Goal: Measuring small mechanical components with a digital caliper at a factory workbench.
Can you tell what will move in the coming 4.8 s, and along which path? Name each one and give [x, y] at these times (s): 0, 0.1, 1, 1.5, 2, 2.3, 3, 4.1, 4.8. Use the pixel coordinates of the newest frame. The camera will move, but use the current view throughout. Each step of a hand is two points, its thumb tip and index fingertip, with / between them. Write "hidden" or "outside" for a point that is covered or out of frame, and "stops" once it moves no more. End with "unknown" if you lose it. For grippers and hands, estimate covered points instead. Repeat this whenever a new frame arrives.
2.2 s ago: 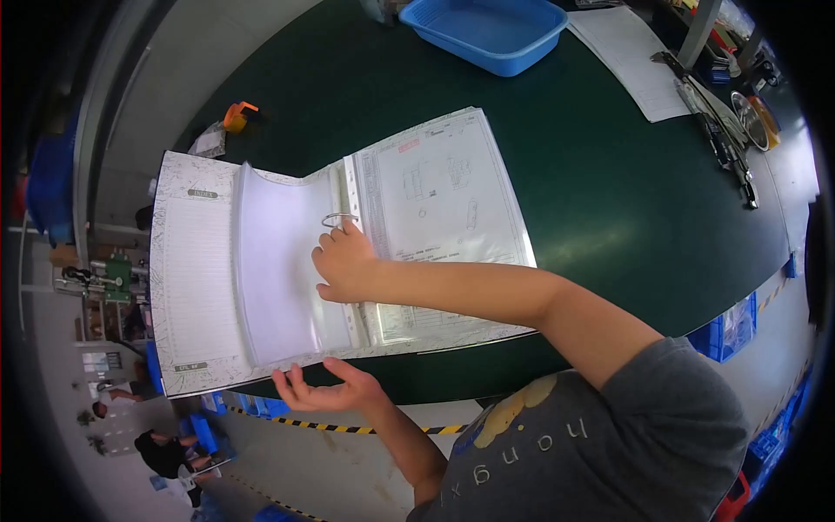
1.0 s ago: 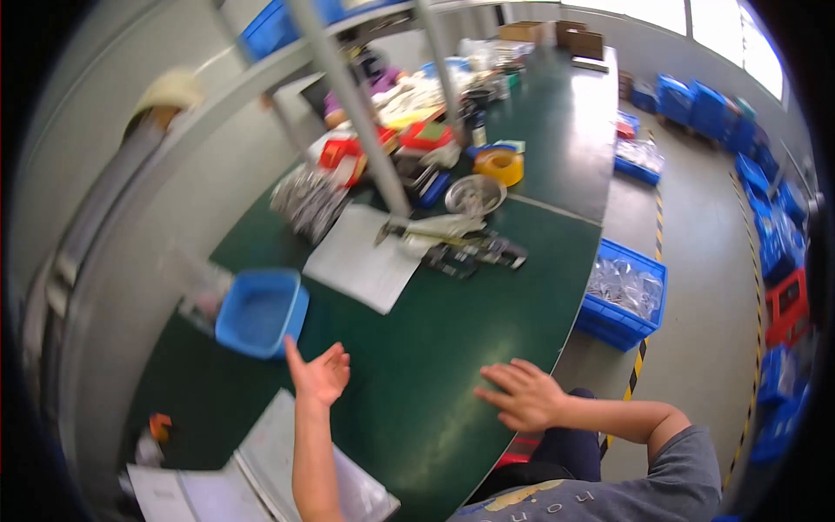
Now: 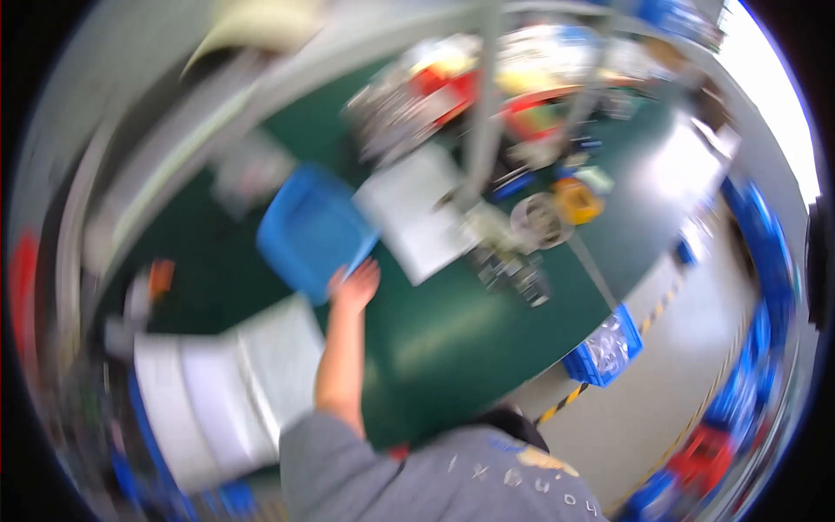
blue plastic basket: [317, 232] [337, 265] [361, 342] [427, 299] [488, 355] [652, 403] [672, 474] [707, 201] [635, 131]
left hand: [344, 266]/[367, 265] [373, 299]/[399, 297] [323, 445]/[311, 461] [323, 444]/[310, 459] [391, 484]/[389, 486] [491, 503]/[488, 511] [607, 405]/[597, 409] [691, 237]/[688, 245] [664, 144]/[664, 149]
right hand: [569, 500]/[573, 499] [587, 468]/[589, 465] [493, 463]/[487, 433] [479, 333]/[489, 335] [551, 407]/[536, 396] [652, 458]/[646, 453] [668, 478]/[662, 473] [729, 223]/[724, 228] [672, 133]/[668, 141]

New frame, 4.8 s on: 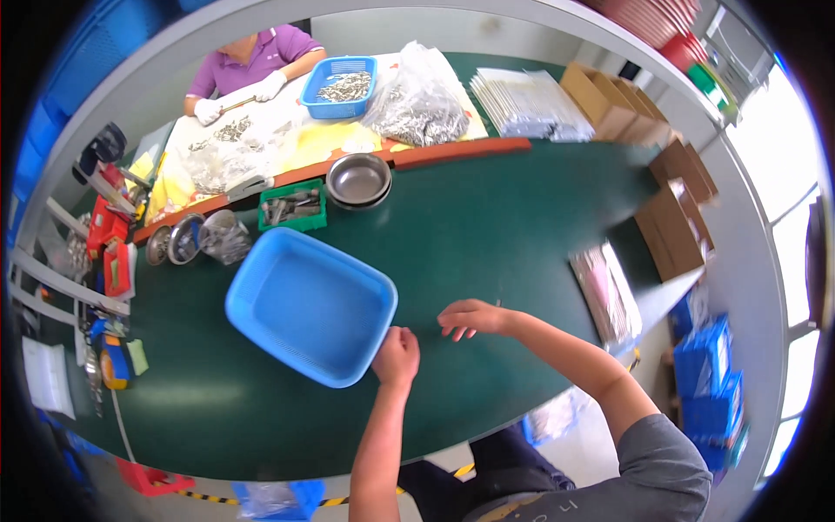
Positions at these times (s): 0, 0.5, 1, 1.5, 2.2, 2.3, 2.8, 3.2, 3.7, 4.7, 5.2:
small clear bag with paper label: hidden hidden hidden [409, 131] [445, 329] [445, 329] [445, 329] [453, 286] [454, 284] [460, 260] [466, 269]
left hand: [404, 334]/[404, 344] [396, 323]/[395, 332] [396, 324]/[396, 332] [403, 324]/[401, 330] [389, 316]/[390, 321] [392, 316]/[392, 323] [398, 308]/[396, 323] [411, 310]/[400, 327] [409, 312]/[400, 327] outside outside
right hand: [442, 317]/[441, 324] [441, 160]/[435, 146] [420, 139]/[421, 133] [407, 129]/[405, 126] [482, 306]/[465, 298] [448, 288]/[431, 272] [487, 259]/[484, 239] [480, 301]/[466, 288] [479, 301]/[465, 289] [464, 262]/[459, 237] [446, 393]/[448, 356]

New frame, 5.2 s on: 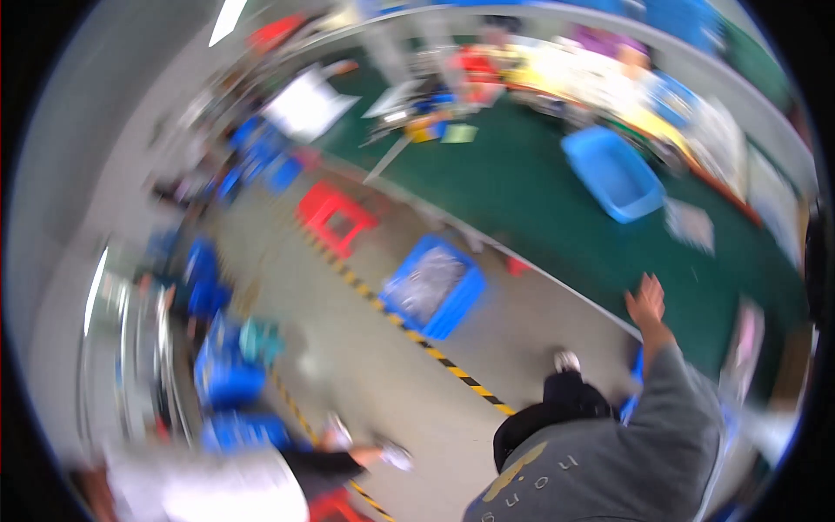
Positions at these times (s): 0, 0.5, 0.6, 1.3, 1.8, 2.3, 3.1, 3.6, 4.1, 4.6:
small clear bag with paper label: [690, 224] [688, 221] [688, 221] [662, 263] [332, 310] [242, 279] [275, 164] [296, 136] [339, 114] [340, 115]
left hand: [439, 465]/[442, 464] [424, 445]/[431, 448] [446, 453]/[451, 458] [436, 426]/[441, 427] [329, 369]/[338, 365] [273, 312]/[275, 306] [291, 186]/[296, 184] [311, 157]/[319, 162] [299, 153]/[305, 157] [298, 149]/[303, 158]
right hand: [628, 294]/[648, 272] [670, 247]/[683, 242] [673, 239]/[679, 238] [662, 257]/[661, 251] [374, 321]/[371, 313] [272, 294]/[265, 280] [302, 180]/[306, 178] [311, 153]/[314, 154] [359, 127]/[364, 123] [358, 127]/[365, 124]

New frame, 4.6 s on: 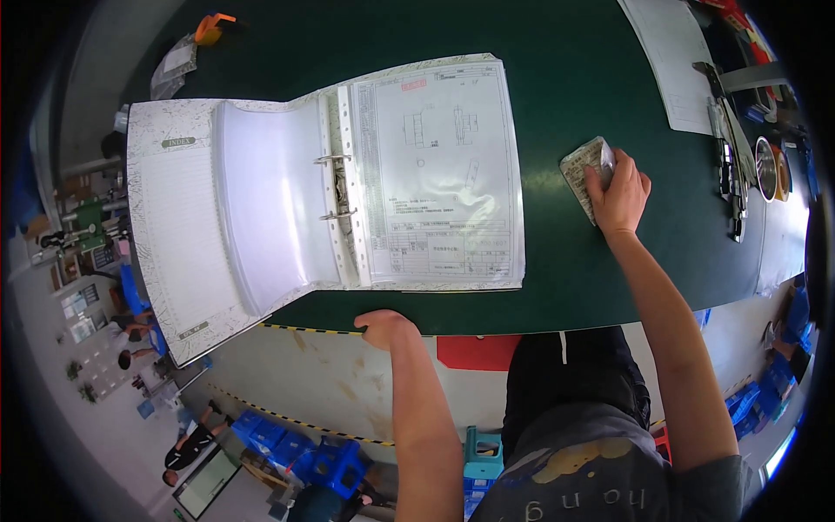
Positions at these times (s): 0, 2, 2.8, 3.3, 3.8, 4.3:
small clear bag with paper label: [587, 176] [588, 177] [587, 176] [613, 183] [780, 380] [732, 492]
left hand: [355, 321]/[379, 317] [356, 318]/[382, 313] [354, 317]/[383, 313] [351, 317]/[379, 310] [389, 324]/[407, 312] [726, 458]/[737, 430]
right hand: [590, 166]/[613, 150] [608, 169]/[613, 149] [599, 165]/[613, 150] [615, 168]/[615, 154] [746, 320]/[750, 284] [728, 457]/[732, 448]

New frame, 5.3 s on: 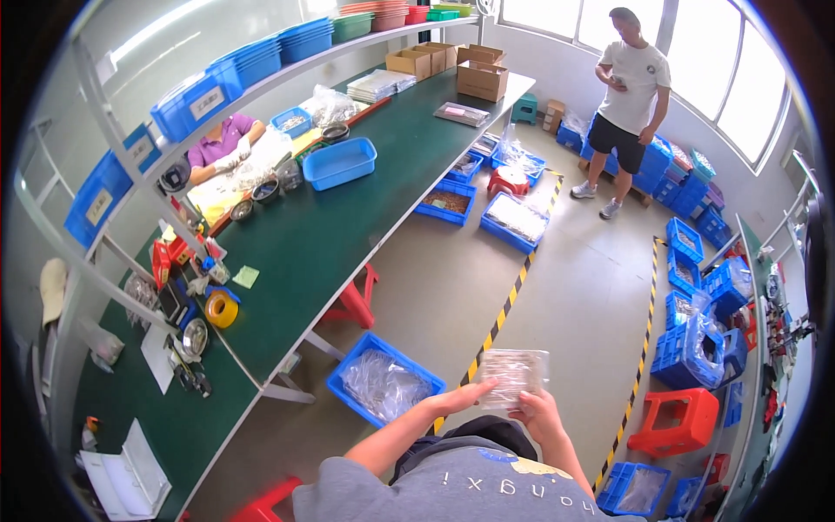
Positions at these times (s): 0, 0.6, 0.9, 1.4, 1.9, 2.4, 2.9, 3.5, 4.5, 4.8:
small clear bag with paper label: [511, 378] [552, 216] [487, 158] [406, 112] [338, 113] stops
large clear bag of metal parts: [329, 106] [329, 106] [329, 106] [329, 106] [339, 106] [339, 111] [339, 103] [336, 109] [346, 106] [343, 112]
left hand: [493, 381]/[497, 386] [450, 288]/[459, 290] [416, 221]/[420, 222] [387, 172]/[386, 176] stops
right hand: [522, 396]/[514, 387] [559, 234]/[554, 238] [502, 174]/[495, 180] [418, 126]/[417, 129] [341, 118]/[343, 116] [341, 115]/[341, 113] [322, 117]/[312, 117] [335, 107]/[334, 106] [368, 86]/[365, 88] [358, 100]/[361, 100]

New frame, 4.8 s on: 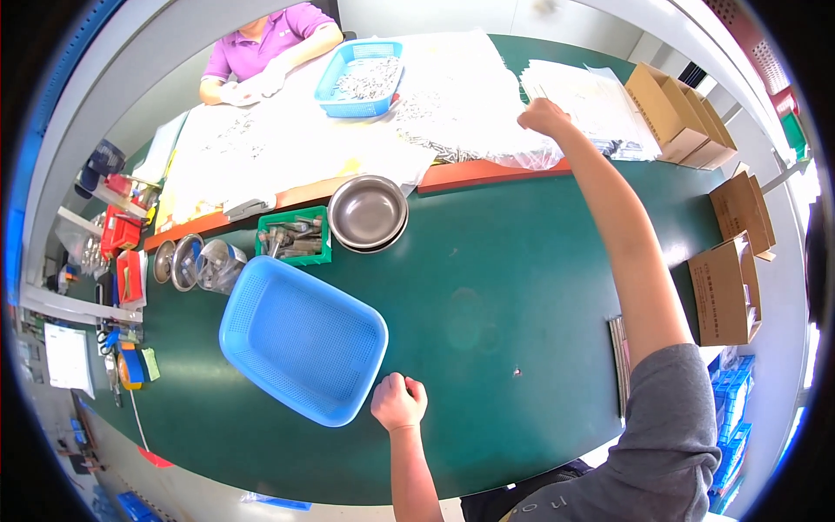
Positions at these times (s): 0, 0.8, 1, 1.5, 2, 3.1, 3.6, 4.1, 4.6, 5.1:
large clear bag of metal parts: [472, 124] [478, 121] [457, 124] [469, 133] [458, 128] [467, 140] [459, 130] [459, 136] [454, 135] [470, 146]
left hand: [406, 380]/[402, 388] [406, 380]/[402, 388] [407, 380]/[402, 388] [404, 380]/[401, 388] [404, 381]/[401, 389] [407, 372]/[403, 382] [498, 161]/[478, 154] [472, 161]/[468, 169] [484, 178]/[488, 180] [469, 227]/[461, 222]
right hand: [522, 121]/[531, 120] [539, 90]/[543, 83] [476, 116]/[471, 109] [488, 159]/[473, 152] [458, 156]/[489, 123] [491, 154]/[486, 167] [492, 130]/[489, 136] [489, 125]/[495, 137] [487, 111]/[487, 135] [524, 74]/[506, 82]

